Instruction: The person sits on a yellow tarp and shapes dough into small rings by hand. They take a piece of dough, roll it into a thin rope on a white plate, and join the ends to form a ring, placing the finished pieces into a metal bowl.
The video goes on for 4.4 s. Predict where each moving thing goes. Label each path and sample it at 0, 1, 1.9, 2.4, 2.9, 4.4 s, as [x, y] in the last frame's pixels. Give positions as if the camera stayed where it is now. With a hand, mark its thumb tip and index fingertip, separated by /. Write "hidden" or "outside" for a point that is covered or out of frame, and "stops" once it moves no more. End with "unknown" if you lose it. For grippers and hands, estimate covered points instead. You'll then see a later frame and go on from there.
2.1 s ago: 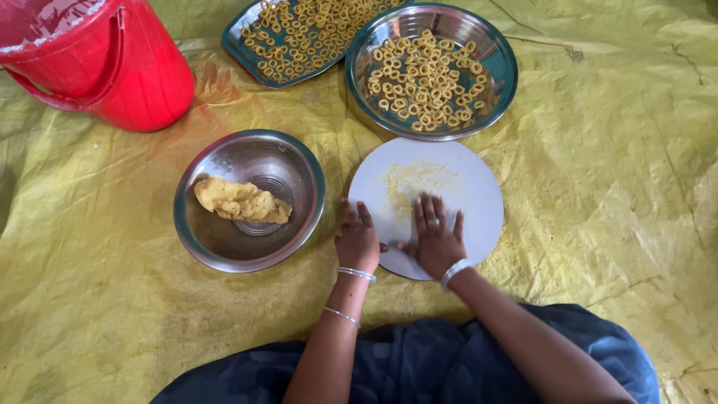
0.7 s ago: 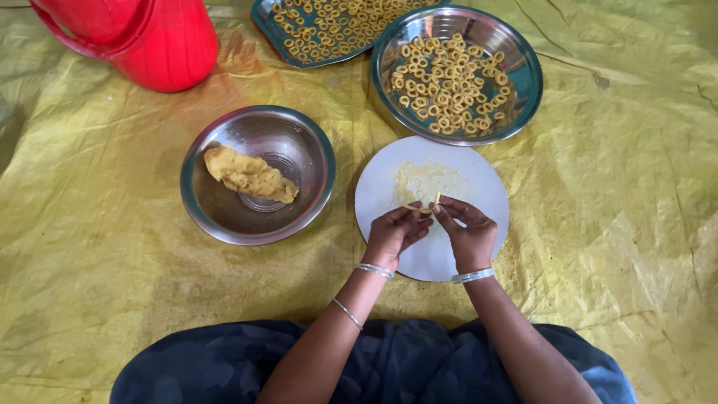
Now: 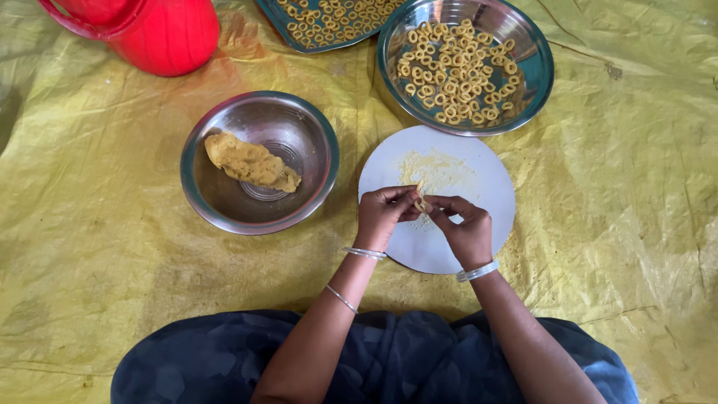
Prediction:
small dough strand ring: [421, 201] [424, 211] [422, 221] [423, 226] [414, 219] hidden
left hand: [413, 194]/[417, 190] [419, 209]/[420, 205] [419, 217]/[420, 196] [417, 215]/[420, 202] [404, 208]/[413, 211] [197, 240]/[185, 218]
right hand: [428, 209]/[430, 198] [425, 215]/[436, 203] [442, 206]/[442, 193] [427, 218]/[422, 197] [451, 193]/[439, 185] [567, 191]/[558, 180]

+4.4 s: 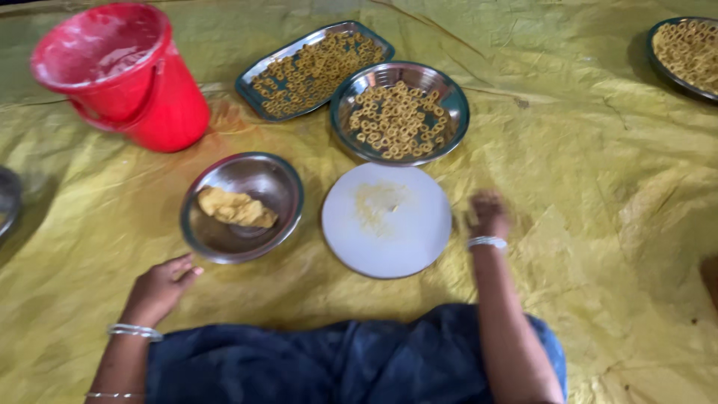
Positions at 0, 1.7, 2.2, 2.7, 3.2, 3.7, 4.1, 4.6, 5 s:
large yellow dough lump: [236, 209] [236, 209] [236, 209] [236, 209] [224, 207] [220, 203] [231, 206] [225, 206] [223, 208]
left hand: [201, 270]/[192, 256] outside [394, 379]/[390, 373] [319, 279]/[318, 278] [197, 187]/[189, 173] [216, 189]/[212, 178] [236, 202]/[232, 188] [231, 214]/[235, 193] [233, 209]/[240, 191]

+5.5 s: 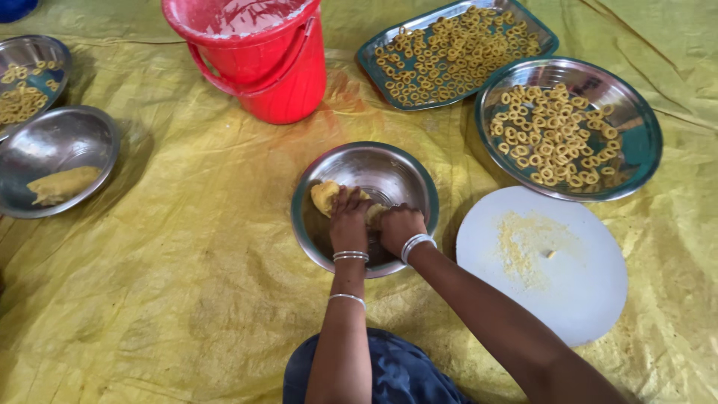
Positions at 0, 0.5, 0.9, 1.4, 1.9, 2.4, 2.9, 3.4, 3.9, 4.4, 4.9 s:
large yellow dough lump: [333, 199] [319, 204] [333, 205] stops
thick dough roll: hidden hidden [606, 283] [590, 287] [536, 252] [531, 272] [526, 293] [504, 222] [545, 249] [540, 264] [534, 280]
round white plate: [542, 265] [542, 265] [544, 268] [522, 268] [516, 262] stops
left hand: [365, 207]/[371, 202] [383, 214]/[380, 189] [487, 284]/[455, 249] [459, 274]/[435, 249] [453, 278]/[432, 253] [453, 280]/[438, 227] [454, 275]/[434, 229] [452, 277]/[437, 233] [455, 273]/[439, 232] [453, 273]/[439, 234] [454, 276]/[434, 226]
right hand: [384, 229]/[389, 223] [548, 252]/[571, 220] [614, 268]/[617, 253] [598, 274]/[593, 263] [534, 258]/[535, 243] [492, 273]/[520, 233] [485, 334]/[507, 277] [494, 183]/[532, 148] [542, 255]/[543, 242] [518, 176]/[556, 145] [488, 315]/[512, 268]

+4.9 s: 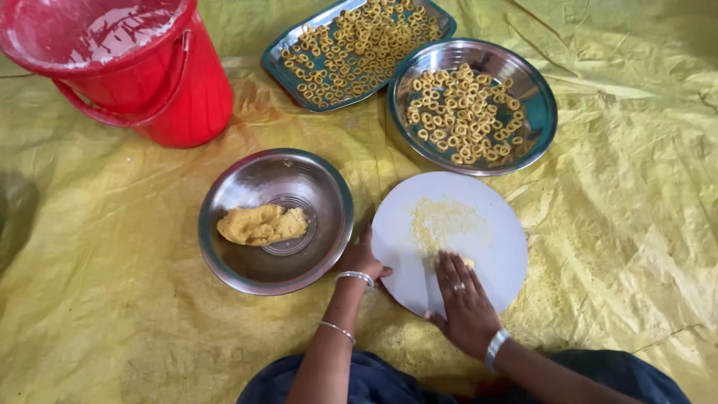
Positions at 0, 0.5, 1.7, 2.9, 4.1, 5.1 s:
thick dough roll: [460, 263] [419, 195] [452, 258] hidden hidden hidden
left hand: [391, 272]/[366, 225] [386, 270]/[362, 225] [379, 263]/[366, 221] [383, 269]/[366, 221] stops
right hand: [424, 305]/[439, 254] [406, 166]/[420, 132] [432, 308]/[443, 255] [437, 268]/[444, 245] [409, 174]/[436, 139] [395, 191]/[419, 154]

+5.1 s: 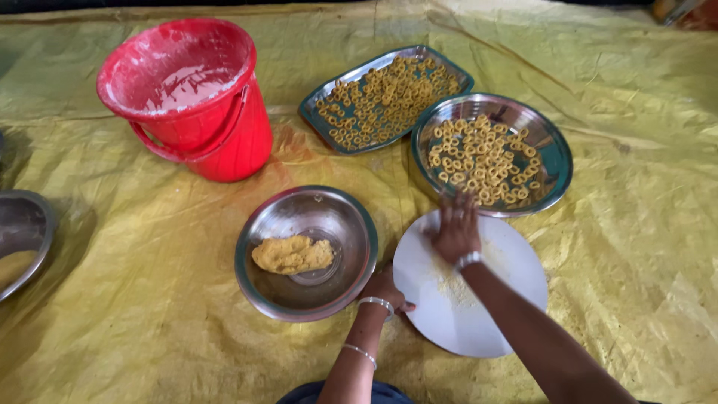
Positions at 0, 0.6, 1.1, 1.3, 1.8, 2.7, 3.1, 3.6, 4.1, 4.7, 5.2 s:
thick dough roll: hidden [491, 299] [466, 250] [465, 236] [492, 284] [486, 295] [472, 223] [492, 298] [488, 235] [491, 278] [489, 265]
left hand: [415, 311]/[395, 267] [419, 307]/[390, 253] stops
right hand: [422, 231]/[445, 196] [491, 310]/[495, 281] [456, 230]/[488, 188] [448, 199]/[475, 163] [465, 345]/[465, 282] [450, 345]/[455, 290] [426, 196]/[447, 159] [436, 325]/[447, 276] [423, 214]/[446, 181] [441, 266]/[463, 226] [432, 245]/[453, 214]

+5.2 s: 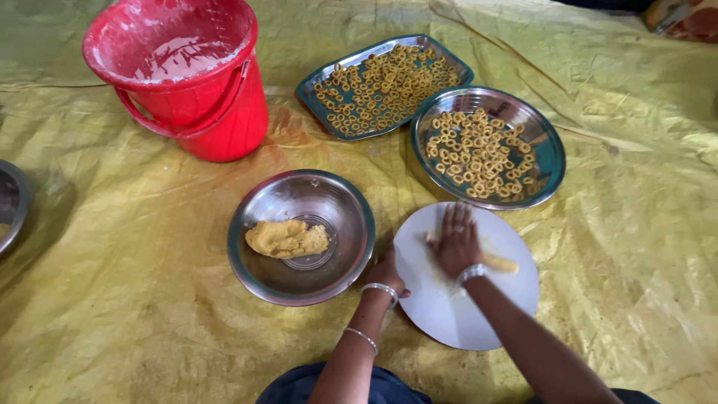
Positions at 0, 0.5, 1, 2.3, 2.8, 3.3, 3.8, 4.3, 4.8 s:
thick dough roll: [482, 258] [469, 241] [462, 216] [445, 198] [477, 227] [474, 215] [462, 207] stops
left hand: [405, 295]/[387, 239] [412, 291]/[389, 238] [404, 283]/[390, 242] [410, 294]/[387, 238] [413, 293]/[390, 237] [407, 290]/[390, 236] [409, 292]/[387, 237] [407, 288]/[389, 236] [425, 292]/[421, 241]
right hand: [427, 236]/[450, 206] [494, 228]/[497, 209] [487, 241]/[488, 225] [439, 207]/[446, 183] [495, 227]/[481, 204] [471, 232]/[484, 227] [467, 227]/[468, 217] [470, 270]/[474, 248] [444, 270]/[474, 238]

